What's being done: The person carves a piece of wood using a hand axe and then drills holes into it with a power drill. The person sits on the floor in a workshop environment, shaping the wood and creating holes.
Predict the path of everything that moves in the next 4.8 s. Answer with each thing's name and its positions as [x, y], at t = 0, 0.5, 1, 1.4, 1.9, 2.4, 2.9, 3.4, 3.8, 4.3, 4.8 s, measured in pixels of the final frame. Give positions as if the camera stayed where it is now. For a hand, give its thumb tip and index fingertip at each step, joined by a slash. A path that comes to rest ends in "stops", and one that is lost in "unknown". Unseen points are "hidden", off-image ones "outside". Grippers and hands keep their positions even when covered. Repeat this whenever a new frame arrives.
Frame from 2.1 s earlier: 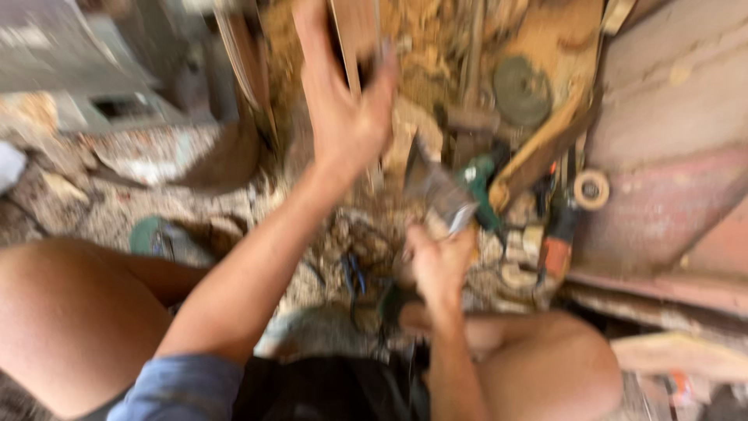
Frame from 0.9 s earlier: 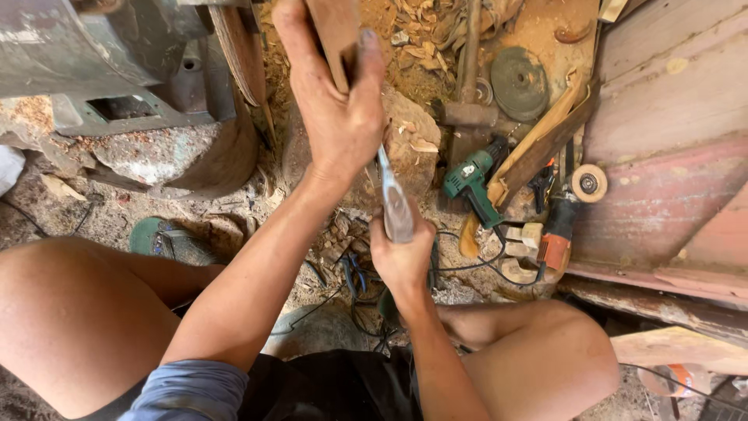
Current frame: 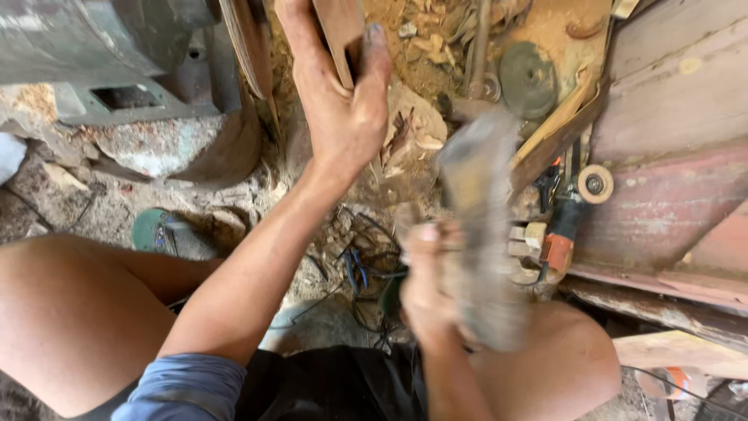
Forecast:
hand axe with wooden handle: [477, 234] [437, 234] [459, 198] [425, 176] [417, 186] [420, 179] [424, 181] [408, 181] [478, 186] [485, 193] [425, 200]
long carved piece of wood: [342, 44] [363, 57] [349, 45] [344, 33] [352, 48] [359, 46] [369, 47] [372, 40] [363, 64] [366, 70] [356, 75]
left hand: [365, 52]/outside [386, 62]/[337, 1] [380, 59]/[323, 4] [394, 54]/outside [401, 48]/[352, 7] [398, 42]/[350, 4] [412, 44]/[355, 3] [411, 50]/[355, 8] [383, 65]/[335, 22] [382, 69]/[335, 31] [375, 79]/[331, 34]
right hand: [410, 219]/[410, 221] [403, 220]/[403, 225] [418, 216]/[423, 214] [396, 210]/[401, 213] [394, 199]/[395, 199] [399, 213]/[403, 207] [399, 209]/[403, 211] [386, 209]/[392, 199] [432, 204]/[441, 204] [427, 209]/[431, 205] [399, 202]/[402, 209]

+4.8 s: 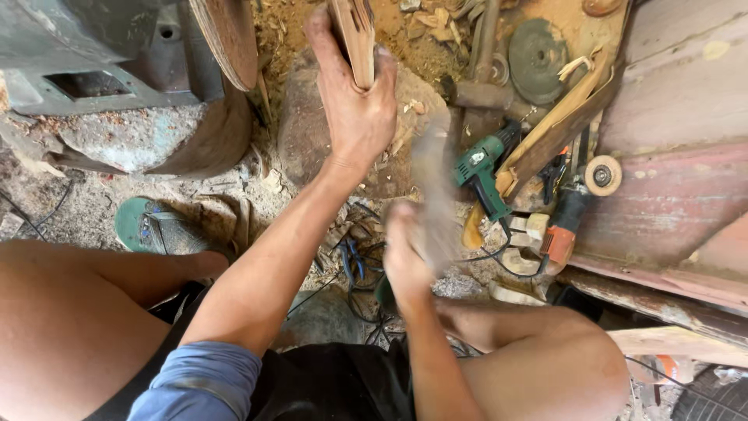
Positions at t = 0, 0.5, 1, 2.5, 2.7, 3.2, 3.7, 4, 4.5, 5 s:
hand axe with wooden handle: [432, 199] [407, 194] [392, 190] [421, 189] [466, 194] [415, 205] [393, 191] [413, 192] [403, 207] [481, 224]
long carved piece of wood: [359, 53] [358, 59] [368, 59] [355, 69] [359, 61] [356, 70] [328, 52] [237, 55] [219, 209] [273, 216]
left hand: [380, 58]/[331, 3] [386, 61]/[341, 18] [387, 58]/[345, 13] [380, 59]/[327, 9] [384, 56]/[326, 5] [381, 72]/[338, 26] [372, 77]/[327, 27] [344, 124]/[320, 83] [164, 187]/[94, 115] [294, 220]/[266, 177]
right hand: [403, 201]/[406, 208] [392, 202]/[390, 210] [385, 210]/[390, 211] [393, 198]/[400, 202] [415, 210]/[417, 217] [395, 206]/[399, 203] [382, 214]/[396, 194] [391, 215]/[394, 220] [382, 223]/[385, 228] [441, 241]/[469, 226]

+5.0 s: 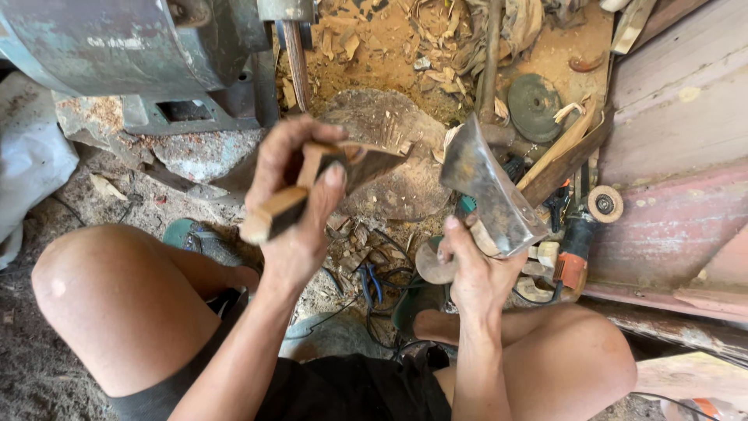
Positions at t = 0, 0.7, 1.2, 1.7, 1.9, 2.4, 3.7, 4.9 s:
hand axe with wooden handle: [485, 201] [458, 224] [443, 218] [434, 236] [508, 283] [555, 300] [425, 237] [451, 224]
long carved piece of wood: [327, 170] [379, 253] [369, 239] [346, 255] [342, 261] [339, 262] [362, 262] [374, 245]
left hand: [342, 173]/[324, 140] [386, 310]/[380, 288] [385, 282]/[373, 256] [360, 244]/[360, 226] [362, 251]/[365, 233] [353, 265]/[358, 248] [363, 290]/[376, 277] [365, 295]/[377, 278]
right hand: [452, 217]/[475, 205] [437, 238]/[443, 239] [421, 247]/[425, 245] [407, 264]/[422, 241] [436, 278]/[450, 264] [452, 294]/[454, 304] [412, 284]/[415, 273] [435, 264]/[443, 267]

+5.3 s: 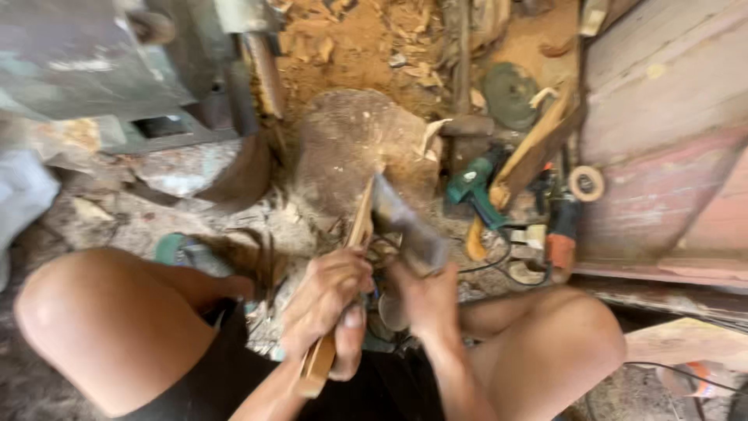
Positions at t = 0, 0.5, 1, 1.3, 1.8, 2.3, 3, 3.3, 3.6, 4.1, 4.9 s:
hand axe with wooden handle: [408, 232] [397, 238] [420, 248] [417, 219] [410, 223] [383, 224] [413, 208] [388, 206] [416, 216] [406, 182] [393, 204]
long carved piece of wood: [355, 243] [358, 236] [366, 246] [369, 242] [367, 237] [360, 224] [374, 218] [359, 206] [332, 215] [332, 214] [341, 235]
left hand: [354, 295]/[361, 277] [362, 297]/[369, 282] [375, 305]/[375, 294] [388, 302]/[389, 288] [368, 294]/[377, 279] [375, 300]/[377, 286] [381, 274]/[385, 268] [370, 272]/[375, 262] [344, 231]/[331, 203] [349, 214]/[336, 192] [362, 248]/[349, 250]
right hand: [387, 248]/[392, 246] [393, 252]/[399, 242] [398, 251]/[402, 246] [406, 240]/[409, 233] [394, 244]/[407, 237] [373, 256]/[376, 244] [396, 233]/[402, 237] [371, 228]/[372, 231] [398, 240]/[402, 243] [392, 214]/[397, 202] [384, 225]/[385, 220]

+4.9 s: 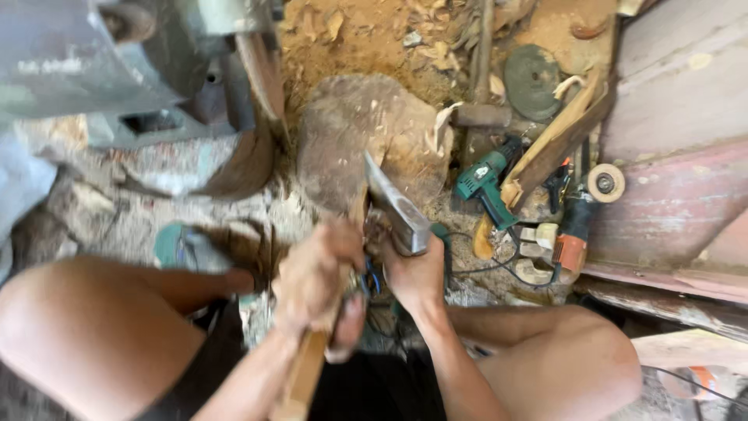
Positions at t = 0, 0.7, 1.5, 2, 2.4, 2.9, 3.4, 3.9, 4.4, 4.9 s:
hand axe with wooden handle: [399, 215] [444, 205] [409, 186] [486, 210] [454, 189] [465, 203] [445, 196] [443, 155] [417, 209] [417, 209]
long carved piece of wood: [339, 269] [349, 252] [281, 239] [307, 234] [304, 233] [324, 261] [322, 248] [155, 224] [185, 218] [299, 212]
left hand: [361, 285]/[347, 284] [363, 282]/[355, 269] [322, 213]/[305, 192] [353, 195]/[338, 184] [346, 201]/[343, 191] [356, 222]/[348, 211] [365, 204]/[356, 197] outside outside [138, 201]/[187, 184]
right hand: [389, 237]/[390, 231] [418, 231]/[424, 226] [395, 216]/[394, 217] [438, 235]/[444, 228] [425, 231]/[434, 223] [429, 240]/[437, 232] [424, 226]/[429, 212] [424, 183]/[437, 170] [463, 169]/[451, 132] [559, 202]/[587, 99]

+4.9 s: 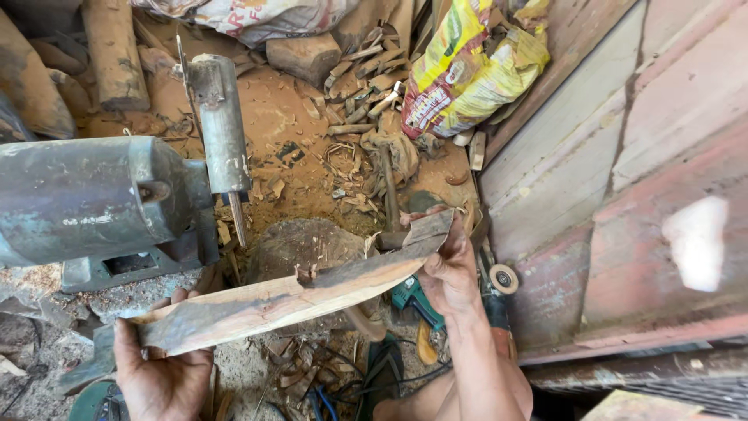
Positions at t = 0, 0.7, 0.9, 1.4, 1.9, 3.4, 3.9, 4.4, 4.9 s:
long carved piece of wood: [269, 304] [321, 293] [338, 284] [295, 333] [295, 351] [276, 361] [278, 353] [273, 349] [271, 352]
left hand: [117, 324]/[163, 307] [190, 324]/[233, 312] [310, 344]/[330, 341] [321, 289]/[318, 255] [318, 281]/[308, 252] [317, 266]/[327, 258] [294, 264]/[318, 267] [262, 265]/[303, 273] [261, 265]/[286, 251]
right hand: [433, 260]/[433, 208] [431, 238]/[428, 205] [404, 237]/[409, 215] [347, 259]/[337, 240] [339, 264]/[334, 246] [320, 278]/[317, 256] [309, 291]/[308, 257] [295, 305]/[301, 259] [283, 319]/[277, 297]

